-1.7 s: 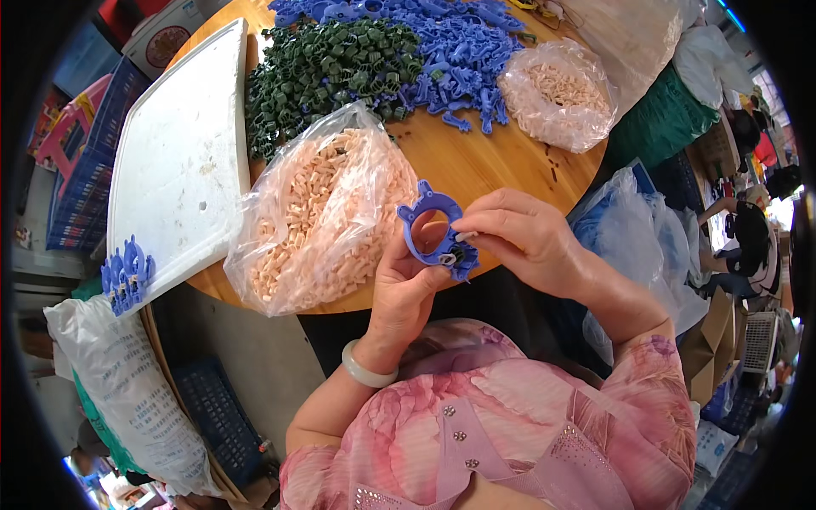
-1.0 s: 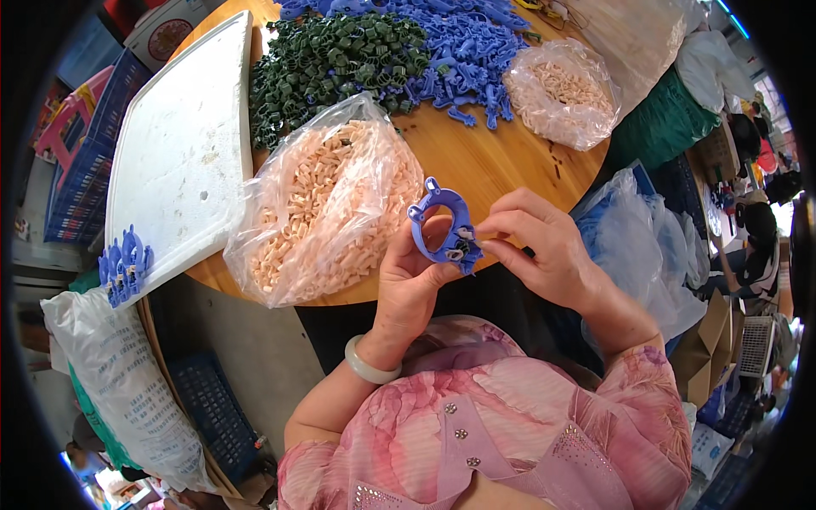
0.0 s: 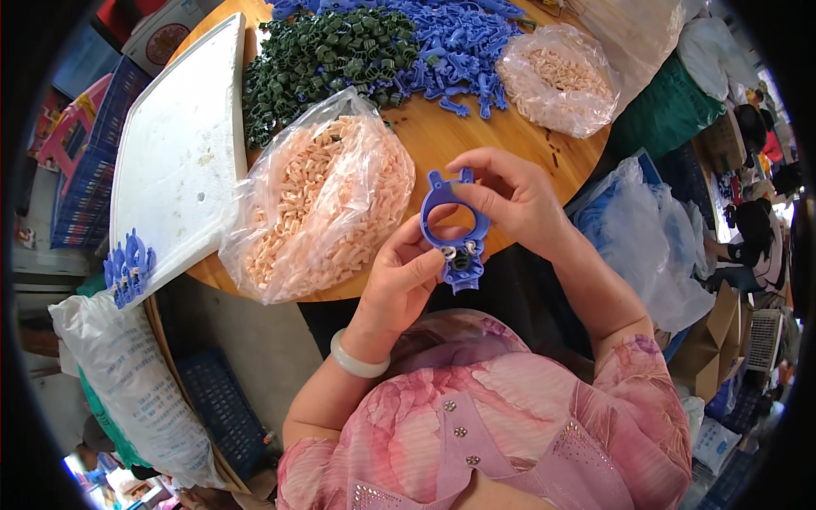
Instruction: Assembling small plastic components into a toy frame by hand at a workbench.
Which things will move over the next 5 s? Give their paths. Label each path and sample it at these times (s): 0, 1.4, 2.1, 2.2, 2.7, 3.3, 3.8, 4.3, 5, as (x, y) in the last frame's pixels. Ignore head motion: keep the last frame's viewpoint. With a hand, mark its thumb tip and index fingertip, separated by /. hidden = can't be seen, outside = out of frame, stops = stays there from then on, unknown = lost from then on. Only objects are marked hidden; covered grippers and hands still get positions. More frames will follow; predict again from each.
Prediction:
blue ring-shaped toy frame: (454, 232) (467, 217) (470, 207) (469, 206) (470, 207) (470, 208) (467, 218) (471, 221) (471, 224)
small blue toy arm: (485, 108) (485, 108) (477, 121) (477, 132) (496, 158) (497, 149) (467, 199) (465, 203) (466, 208)
left hand: (443, 258)/(455, 206) (441, 220)/(441, 194) (432, 213)/(436, 191) (433, 210)/(436, 190) (433, 211)/(438, 191) (436, 210)/(439, 190) (438, 211)/(440, 192) (442, 211)/(443, 192) (447, 217)/(445, 192)
right hand: (457, 193)/(454, 172) (485, 207)/(483, 195) (488, 128)/(488, 120) (488, 140)/(488, 131) (504, 155)/(495, 148) (510, 159)/(499, 145) (485, 208)/(469, 189) stops

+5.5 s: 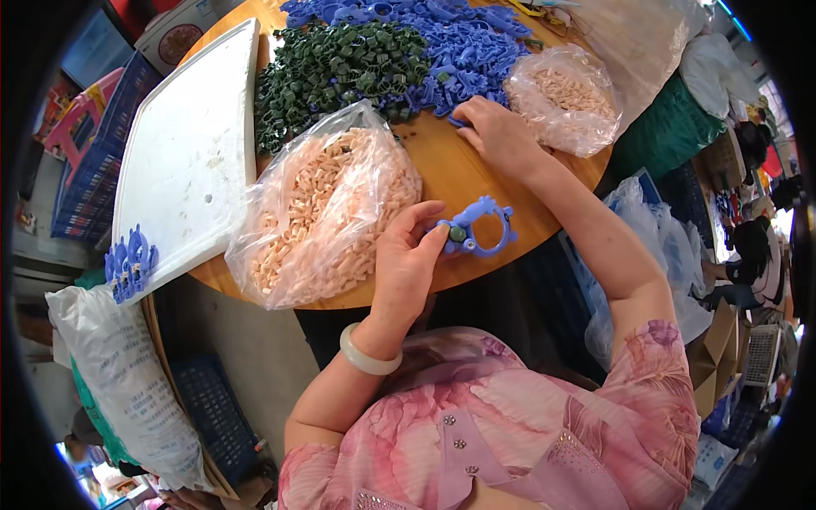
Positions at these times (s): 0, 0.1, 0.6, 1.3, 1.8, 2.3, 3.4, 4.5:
small blue toy arm: (456, 121) (459, 128) (488, 165) (469, 243) (473, 227) (477, 232) (481, 240) (484, 240)
right hand: (461, 128)/(459, 112) (466, 134)/(460, 121) (499, 164)/(492, 155) (484, 251)/(474, 238) (488, 234)/(476, 218) (488, 228)/(474, 225) (484, 225)/(479, 229) (499, 216)/(498, 211)

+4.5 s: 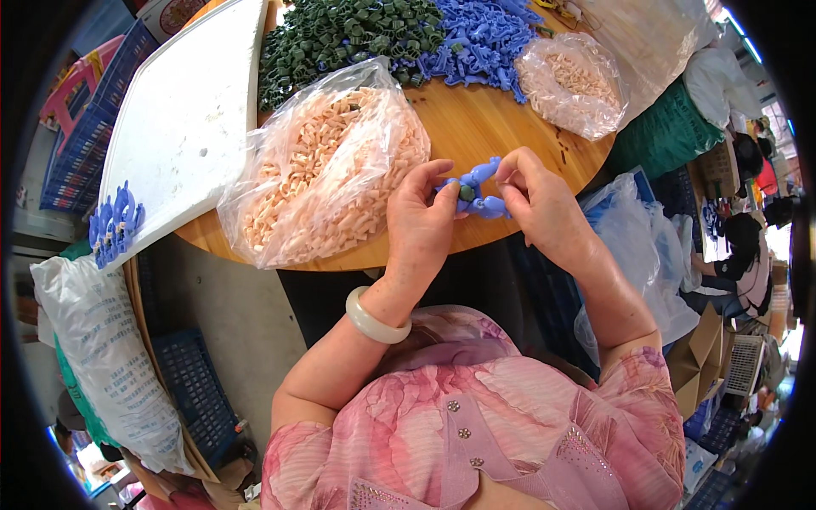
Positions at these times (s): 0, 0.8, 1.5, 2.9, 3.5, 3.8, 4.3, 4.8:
blue ring-shaped toy frame: (476, 193) (477, 191) (474, 187) (470, 175) stops
small blue toy arm: (483, 171) (483, 171) (479, 165) (459, 157) (457, 155) (457, 157) (460, 160) (472, 162)
small blue toy arm: (492, 207) (490, 206) (488, 215) (507, 191) (533, 194) (552, 205) (552, 205) (481, 190)
left hand: (454, 183)/(452, 165) (456, 185)/(455, 166) (450, 175)/(447, 159) (430, 176)/(429, 156) (427, 177)/(428, 155) (429, 178)/(429, 154) (431, 179)/(429, 155) (440, 177)/(440, 158)
right hand: (508, 184)/(507, 179) (507, 181)/(506, 175) (497, 189)/(497, 179) (521, 207)/(519, 195) (541, 205)/(533, 193) (559, 207)/(556, 198) (553, 214)/(556, 198) (492, 206)/(491, 199)

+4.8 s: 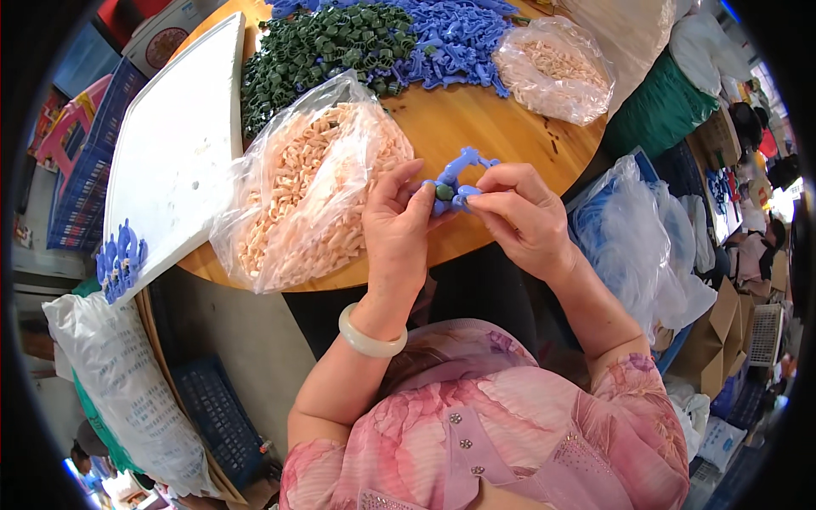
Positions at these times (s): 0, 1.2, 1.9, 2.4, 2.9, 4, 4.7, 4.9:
blue ring-shaped toy frame: (459, 182) (458, 188) (460, 192) (458, 191) (472, 197) (219, 137) (140, 239) (141, 240)
small blue toy arm: (456, 164) (464, 170) (471, 174) (471, 173) (481, 183) hidden hidden hidden
small blue toy arm: (468, 193) (469, 204) (467, 210) (466, 209) (483, 221) hidden hidden hidden
left hand: (426, 184)/(425, 165) (435, 184)/(428, 162) (439, 186)/(434, 163) (437, 189)/(430, 164) (442, 201)/(438, 169) (222, 193)/(183, 156) (156, 257)/(129, 255) (157, 263)/(130, 262)
right hand: (481, 207)/(478, 200) (488, 213)/(477, 194) (486, 213)/(474, 204) (482, 218)/(474, 204) (508, 190)/(499, 160) (473, 121)/(459, 93) (465, 123)/(451, 110) (460, 127)/(447, 113)

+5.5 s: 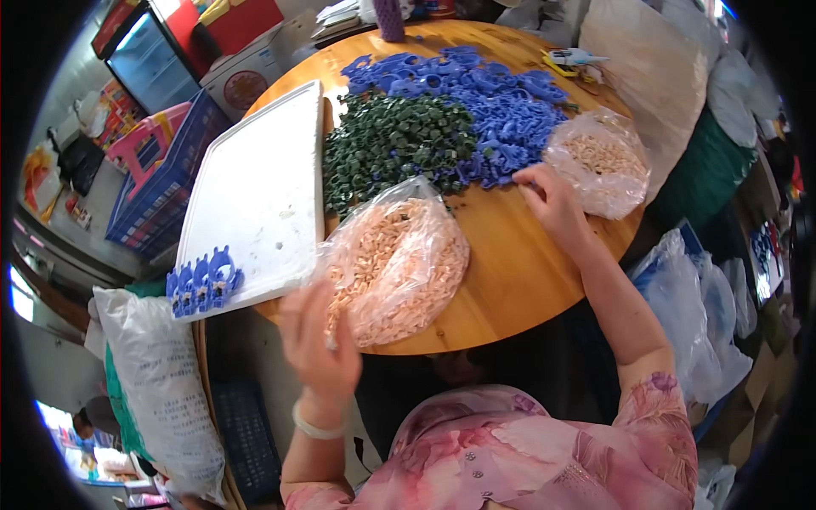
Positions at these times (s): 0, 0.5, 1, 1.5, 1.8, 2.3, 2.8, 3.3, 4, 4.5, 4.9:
blue ring-shaped toy frame: hidden hidden (452, 76) (456, 79) (489, 123) (520, 257) (476, 259) (454, 254) (455, 252) (450, 257) (451, 259)
small dark green plastic insert: hidden hidden hidden hidden hidden hidden hidden hidden (503, 244) (469, 280) (468, 283)
left hand: (340, 310)/(331, 286) (491, 320)/(495, 296) (499, 328)/(501, 302) (498, 326)/(500, 301) (493, 317)/(495, 293) (502, 287)/(498, 244) (475, 292)/(476, 261) (453, 284)/(459, 256) (457, 282)/(463, 253) (461, 295)/(457, 258) (461, 297)/(458, 260)
right hand: (526, 190)/(520, 178) (507, 104)/(504, 93) (457, 89)/(466, 65) (466, 96)/(464, 92) (469, 131)/(471, 127) (511, 200)/(494, 224) (457, 194)/(455, 180) (505, 249)/(497, 242) (512, 253)/(512, 249) (478, 291)/(480, 282) (483, 298)/(476, 287)

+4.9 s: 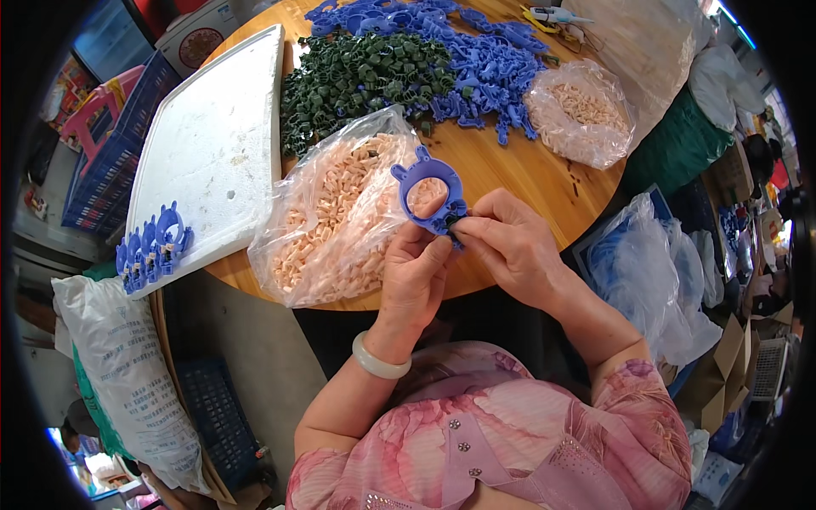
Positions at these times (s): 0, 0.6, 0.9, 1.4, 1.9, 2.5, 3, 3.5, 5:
blue ring-shaped toy frame: (432, 196) (444, 199) (447, 201) (453, 219) (456, 215) (445, 213) (440, 209) (445, 215) (448, 214)
small dark green plastic insert: (453, 223) (460, 233) (463, 228) (468, 246) (471, 243) (462, 241) (467, 244) hidden (466, 237)
small beige plastic peg: hidden hidden hidden hidden hidden (458, 138) (459, 234) hidden (455, 243)
left hand: (445, 238)/(440, 199) (446, 239)/(448, 201) (449, 238)/(454, 198) (452, 261)/(464, 211) (458, 261)/(469, 209) (448, 254)/(457, 208) (450, 253)/(451, 204) (464, 263)/(448, 209) (462, 256)/(451, 209)
right hand: (469, 241)/(462, 228) (471, 244)/(465, 228) (477, 210)/(469, 203) (377, 154)/(366, 152) (361, 171)/(355, 167) (462, 141)/(444, 132) (473, 230)/(457, 222) (464, 250)/(445, 230) (571, 102)/(569, 96)

